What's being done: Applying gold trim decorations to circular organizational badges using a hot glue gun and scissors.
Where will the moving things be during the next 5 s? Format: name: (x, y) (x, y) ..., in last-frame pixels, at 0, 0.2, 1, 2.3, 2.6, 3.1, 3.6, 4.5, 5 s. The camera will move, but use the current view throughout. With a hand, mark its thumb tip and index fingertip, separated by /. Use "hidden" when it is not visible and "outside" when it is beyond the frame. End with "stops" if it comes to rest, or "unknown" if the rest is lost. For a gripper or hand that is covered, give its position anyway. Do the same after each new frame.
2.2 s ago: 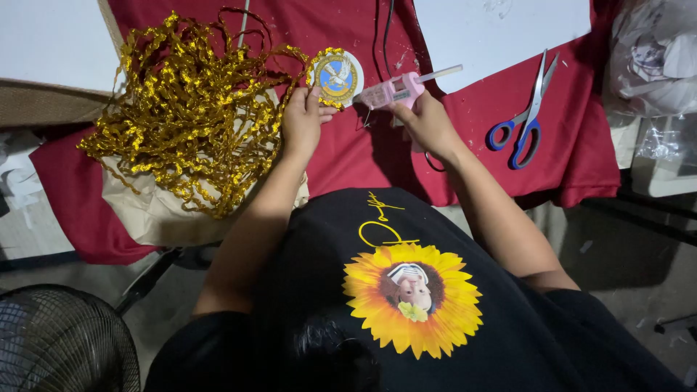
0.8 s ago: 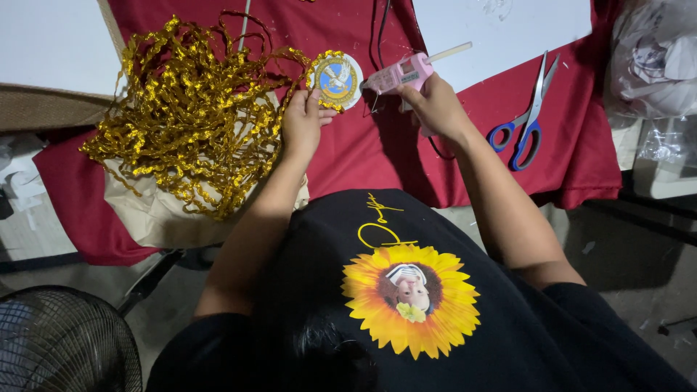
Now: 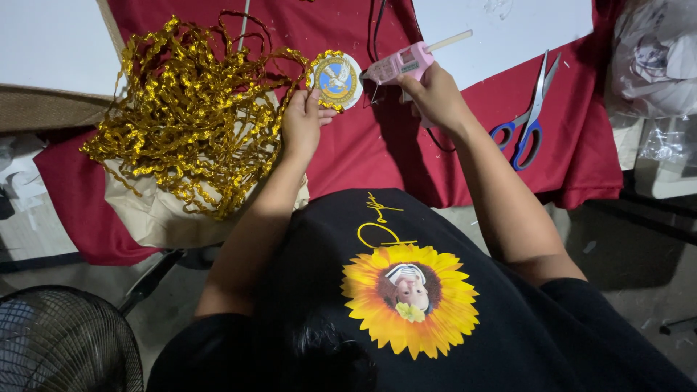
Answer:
pink hot glue gun: (405, 64) (401, 62) (503, 48) stops
left hand: (315, 91)/(322, 96) (315, 91)/(321, 96) (313, 91)/(320, 98) (337, 120)/(335, 114) (335, 128)/(338, 114) (333, 132)/(338, 113) (335, 132)/(340, 111) (337, 128)/(340, 111) (340, 129)/(345, 104)
right hand: (402, 77)/(406, 78) (398, 77)/(406, 68) (520, 58)/(518, 77) (365, 99)/(366, 98) (365, 102)/(368, 99) (364, 104)/(362, 96) (362, 103)/(365, 97) (360, 97)/(373, 92) (359, 97)/(371, 87)

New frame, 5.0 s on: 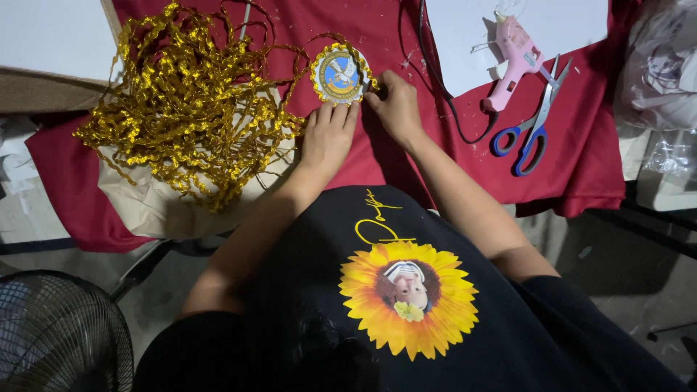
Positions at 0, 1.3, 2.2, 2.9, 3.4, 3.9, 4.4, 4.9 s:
left hand: (347, 127)/(354, 101) (351, 121)/(357, 96) (356, 120)/(362, 91) (356, 121)/(363, 93) (356, 121)/(363, 93) (357, 117)/(361, 89) (357, 118)/(361, 89) (358, 119)/(360, 96)
right hand: (368, 94)/(381, 86) (374, 84)/(379, 73) (373, 84)/(380, 73) (373, 74)/(376, 67) (371, 73)/(373, 64) (374, 71)/(379, 65) (372, 80)/(371, 71) (374, 90)/(368, 74)

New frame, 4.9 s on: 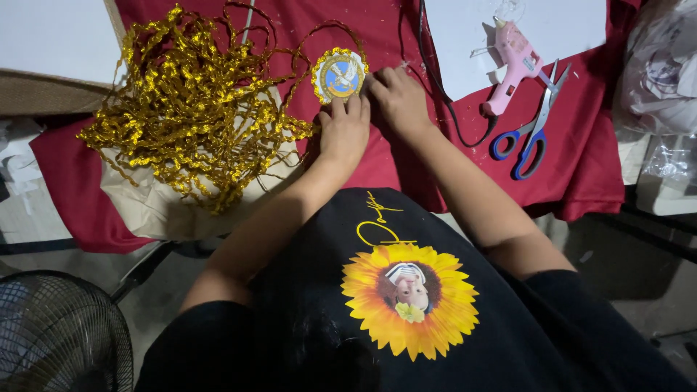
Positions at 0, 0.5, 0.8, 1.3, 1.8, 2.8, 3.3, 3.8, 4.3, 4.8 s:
left hand: (359, 120)/(361, 97) (359, 117)/(361, 92) (355, 124)/(360, 95) (340, 122)/(335, 122) (336, 130)/(341, 114) (340, 141)/(346, 121) (341, 141)/(346, 120) (342, 139)/(346, 120) (344, 135)/(350, 112) (342, 121)/(348, 104)
right hand: (375, 91)/(370, 75) (381, 81)/(373, 68) (375, 93)/(370, 73) (391, 89)/(395, 84) (379, 124)/(373, 112) (385, 112)/(388, 114) (366, 136)/(351, 113) (382, 110)/(383, 107) (413, 123)/(409, 131) (380, 131)/(385, 131)

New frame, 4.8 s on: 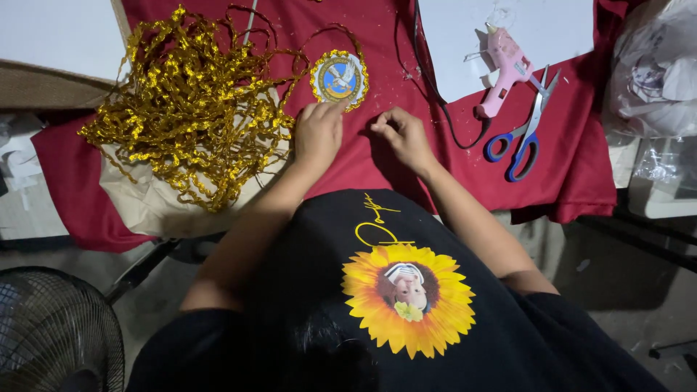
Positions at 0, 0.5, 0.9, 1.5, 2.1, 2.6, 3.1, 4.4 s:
round blue eagle badge: (339, 79) (339, 81) (339, 80) (340, 80) (336, 75) (354, 83) (368, 90) (360, 38)
tangled gold trim: (188, 110) (188, 110) (188, 110) (188, 110) (184, 103) (186, 108) (186, 111) (193, 133)
left hand: (340, 116)/(345, 100) (330, 110)/(331, 104) (341, 132)/(343, 119) (315, 80)/(313, 72) (322, 67)/(308, 48) (336, 93)/(311, 59) (358, 112)/(327, 68) (390, 92)/(388, 71)
right hand: (376, 127)/(381, 127) (365, 127)/(365, 124) (357, 137)/(352, 123) (421, 108)/(418, 113) (401, 92)/(395, 92) (415, 98)/(401, 94) (411, 97)/(403, 96) (424, 78)/(425, 64)

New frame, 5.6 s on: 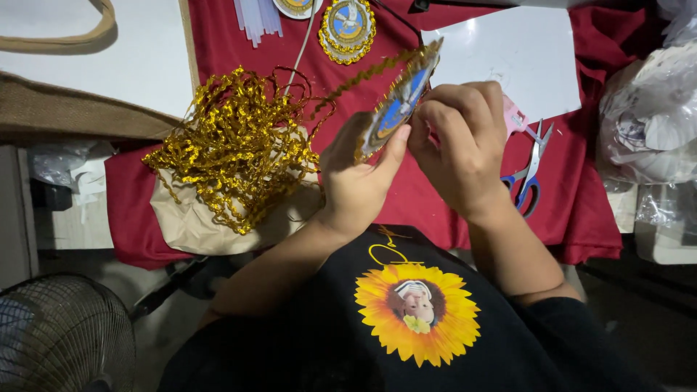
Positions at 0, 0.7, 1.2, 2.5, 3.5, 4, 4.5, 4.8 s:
round blue eagle badge: (399, 101) (397, 92) (379, 83) (381, 83) (402, 89) (382, 89) (404, 160) (373, 137)
left hand: (405, 131)/(393, 117) (397, 124)/(392, 107) (391, 125)/(395, 118) (380, 127)/(396, 134) (392, 133)/(399, 160) (375, 130)/(387, 131) (379, 128)/(393, 113) (334, 97)/(345, 98)
right hand: (422, 113)/(426, 110) (410, 115)/(423, 112) (468, 93)/(477, 96) (435, 128)/(434, 124) (399, 137)/(405, 121) (460, 101)/(464, 93) (415, 158)/(415, 99) (382, 136)/(390, 108)

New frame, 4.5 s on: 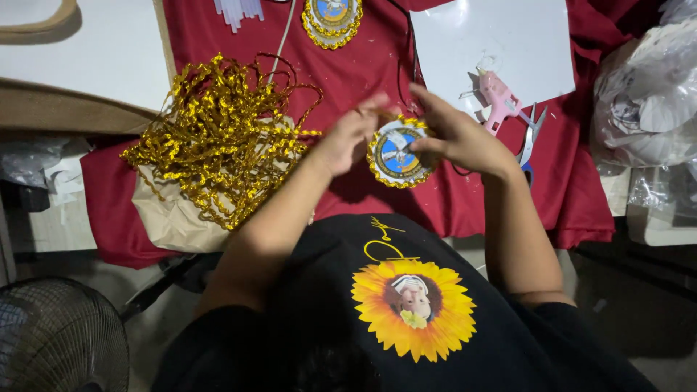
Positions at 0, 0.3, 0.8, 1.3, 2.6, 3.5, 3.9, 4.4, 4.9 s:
round blue eagle badge: (401, 152) (366, 124) (354, 131) (349, 136) (354, 136) (355, 140) stops
pink hot glue gun: (500, 101) (500, 101) (500, 101) (500, 101) (500, 101) (537, 87) (450, 84) (391, 98) (384, 97)
left hand: (374, 116)/(388, 99) (324, 81)/(336, 80) (360, 105)/(367, 93) (360, 115)/(356, 106) (351, 141)/(355, 128) (351, 142)/(355, 130) stops
right hand: (413, 150)/(413, 87) (376, 122)/(384, 91) (364, 132)/(379, 102) (367, 126)/(376, 109) (508, 129)/(507, 128) (519, 116)/(539, 103) (455, 107)/(451, 105) (398, 108)/(404, 118) (389, 105)/(397, 117)

